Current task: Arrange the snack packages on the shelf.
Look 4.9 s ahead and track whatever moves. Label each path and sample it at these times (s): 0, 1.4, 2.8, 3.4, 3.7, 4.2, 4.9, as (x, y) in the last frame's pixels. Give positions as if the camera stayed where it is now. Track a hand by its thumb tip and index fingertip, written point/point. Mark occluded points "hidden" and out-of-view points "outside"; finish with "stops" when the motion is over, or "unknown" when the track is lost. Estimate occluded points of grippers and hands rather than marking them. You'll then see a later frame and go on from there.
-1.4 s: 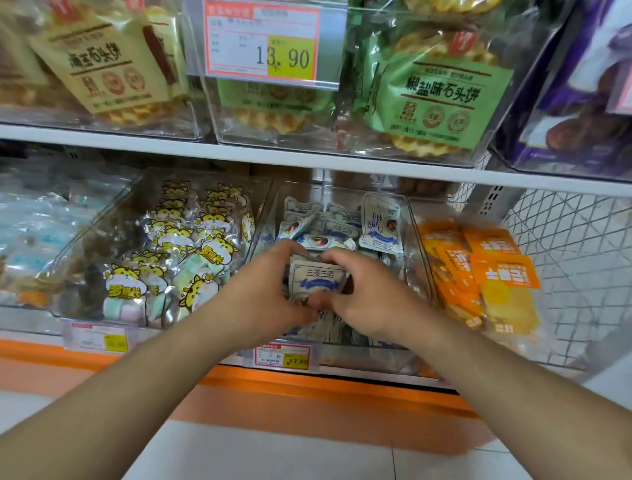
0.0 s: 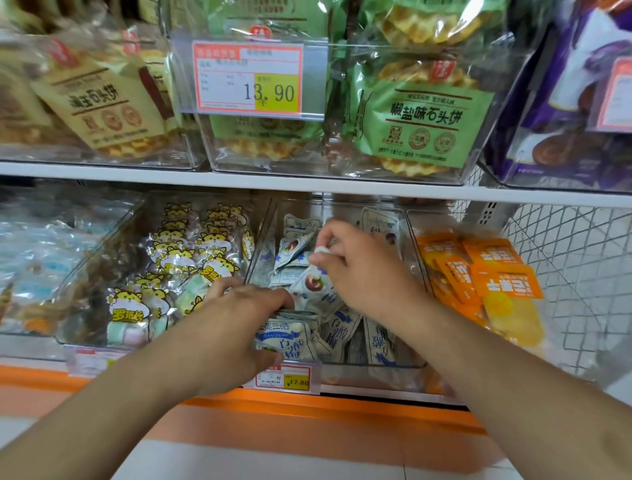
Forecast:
white and blue plum snack packet: (285, 338) (283, 340) (285, 338) (298, 343) (298, 339) (288, 339) (288, 339)
white and blue plum snack packet: hidden hidden hidden hidden (351, 319) (376, 283) (313, 268)
left hand: (291, 354)/(297, 304) (294, 348)/(294, 278) (305, 334)/(307, 275) (311, 318)/(307, 291) (312, 326)/(306, 290) (325, 331)/(317, 287) (283, 267)/(270, 273)
right hand: (311, 253)/(321, 256) (325, 269)/(325, 273) (356, 288)/(347, 289) (370, 316)/(318, 278) (364, 289)/(360, 294) (386, 255)/(389, 254) (346, 300)/(331, 275)

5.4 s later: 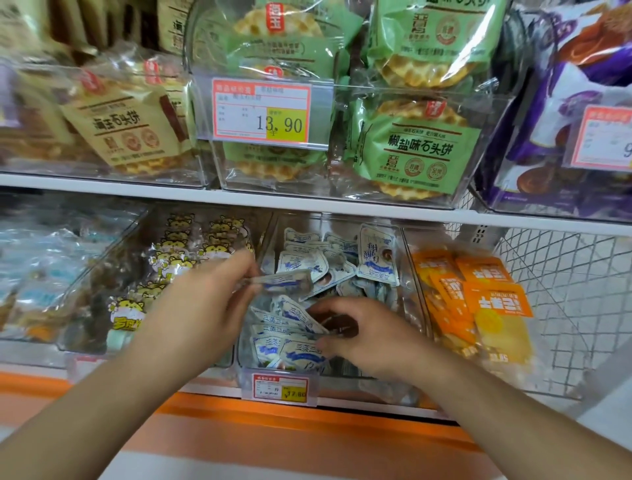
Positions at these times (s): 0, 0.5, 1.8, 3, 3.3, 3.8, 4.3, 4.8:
white and blue plum snack packet: (278, 283) (304, 326) hidden hidden hidden hidden hidden hidden
white and blue plum snack packet: hidden hidden (382, 297) (376, 307) (392, 366) (381, 350) stops
left hand: (258, 286)/(254, 285) (314, 336)/(310, 296) (321, 337)/(307, 303) (362, 330)/(359, 307) (344, 333)/(356, 318) (361, 328)/(337, 331) (331, 339)/(323, 338) (326, 354)/(340, 323)
right hand: (314, 341)/(304, 310) (342, 344)/(327, 319) (390, 278)/(388, 277) (384, 291)/(385, 285) (392, 357)/(405, 358) (385, 323)/(400, 344) (349, 362)/(346, 331) (368, 353)/(327, 285)

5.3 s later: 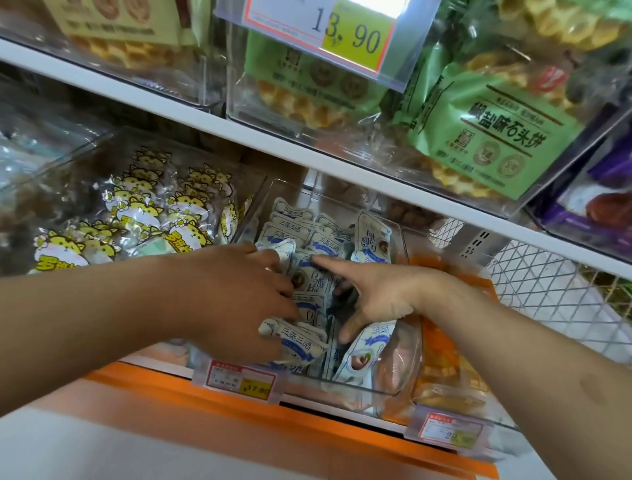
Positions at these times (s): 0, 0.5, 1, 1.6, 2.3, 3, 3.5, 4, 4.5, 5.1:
white and blue plum snack packet: (365, 351) (365, 351) (365, 351) (365, 351) (365, 351) (365, 351) (365, 351) (365, 351) (356, 353) (323, 311)
left hand: (294, 342)/(308, 310) (293, 349)/(305, 308) (295, 349)/(301, 313) (298, 367)/(322, 309) (295, 366)/(318, 311) (281, 365)/(293, 325) (293, 364)/(312, 315) (280, 362)/(285, 325) (292, 369)/(309, 322) (291, 364)/(311, 317)
right hand: (341, 342)/(315, 255) (325, 339)/(304, 285) (335, 337)/(316, 326) (333, 299)/(316, 296) (300, 289)/(325, 271) (315, 275)/(324, 242) (332, 320)/(303, 310) (314, 281)/(328, 270) (364, 333)/(361, 324) (326, 306)/(331, 299)

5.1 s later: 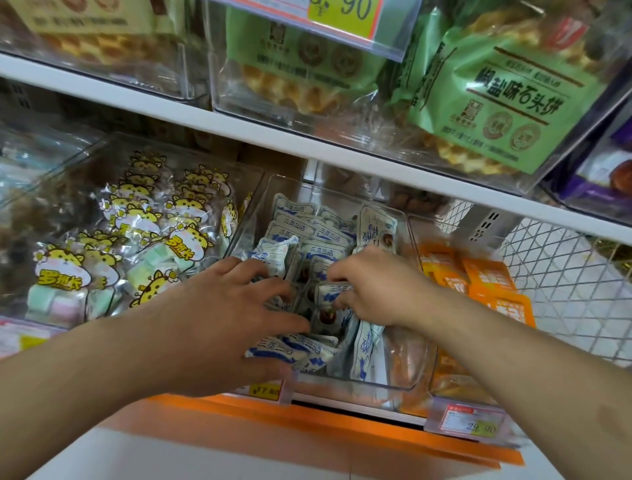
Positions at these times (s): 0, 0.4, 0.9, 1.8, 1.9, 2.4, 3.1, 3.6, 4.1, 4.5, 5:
white and blue plum snack packet: hidden hidden (349, 292) (343, 257) (335, 259) (340, 285) (332, 315) stops
white and blue plum snack packet: hidden hidden hidden hidden hidden hidden hidden (376, 346) (366, 279) (361, 299) (372, 366)
white and blue plum snack packet: hidden hidden hidden hidden hidden hidden hidden hidden (364, 353) (364, 353) (360, 333)
left hand: (302, 363)/(320, 314) (300, 367)/(314, 320) (289, 366)/(298, 326) (296, 366)/(305, 321) (296, 365)/(305, 321) (297, 365)/(310, 319) (297, 367)/(309, 320) (297, 365)/(306, 321) (289, 368)/(298, 327) stops
right hand: (334, 301)/(339, 294) (351, 316)/(337, 303) (366, 270)/(364, 272) (352, 263)/(352, 229) (361, 259)/(352, 243) (344, 276)/(353, 255) (346, 309)/(336, 277) (366, 325)/(366, 330) (373, 254)/(367, 248) (351, 293)/(358, 273) (341, 295)/(333, 280)

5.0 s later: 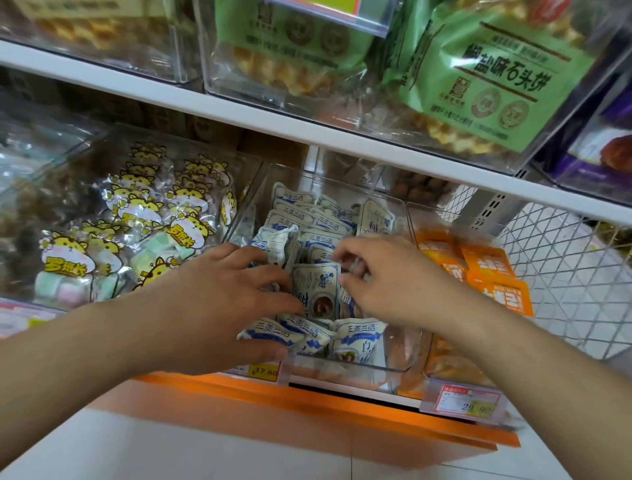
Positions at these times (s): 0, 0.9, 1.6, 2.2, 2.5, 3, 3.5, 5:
white and blue plum snack packet: (354, 312) (348, 284) (377, 320) (365, 320) stops
white and blue plum snack packet: hidden hidden (273, 247) (273, 238) (288, 262) (314, 313) (312, 309) (304, 305)
left hand: (288, 347)/(298, 308) (291, 349)/(304, 310) (294, 347)/(303, 305) (274, 328)/(298, 280) (272, 273)/(280, 222) (294, 356)/(320, 294) (293, 354)/(321, 293) (284, 336)/(311, 281)
right hand: (338, 280)/(331, 266) (353, 294)/(331, 255) (371, 337)/(380, 308) (263, 246)/(289, 257) (297, 289)/(299, 260) (312, 263)/(301, 264) (290, 276)/(270, 253) (270, 249)/(279, 185)

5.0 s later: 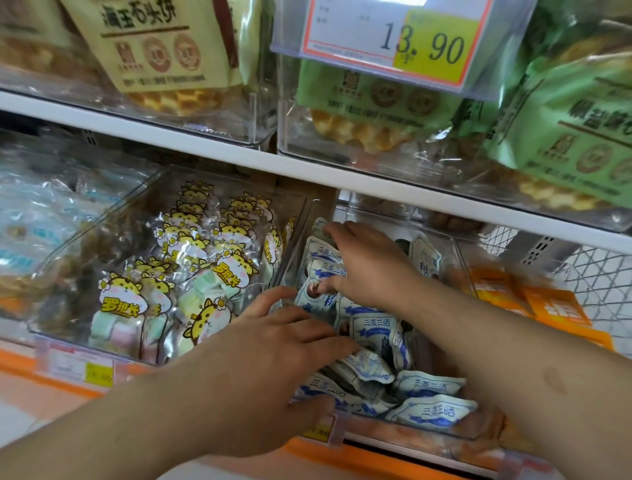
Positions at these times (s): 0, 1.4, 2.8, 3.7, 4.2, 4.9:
white and blue plum snack packet: hidden (356, 326) (346, 293) (387, 268) (331, 262) (329, 287)
left hand: (342, 397)/(367, 332) (319, 304)/(325, 262) (317, 302)/(317, 302) (323, 316)/(312, 318) (307, 320)/(302, 327) (305, 324)/(306, 324)
right hand: (315, 289)/(323, 222) (354, 300)/(343, 299) (370, 267)/(366, 270) (366, 257)/(385, 228) (325, 256)/(343, 238) (322, 312)/(335, 267)

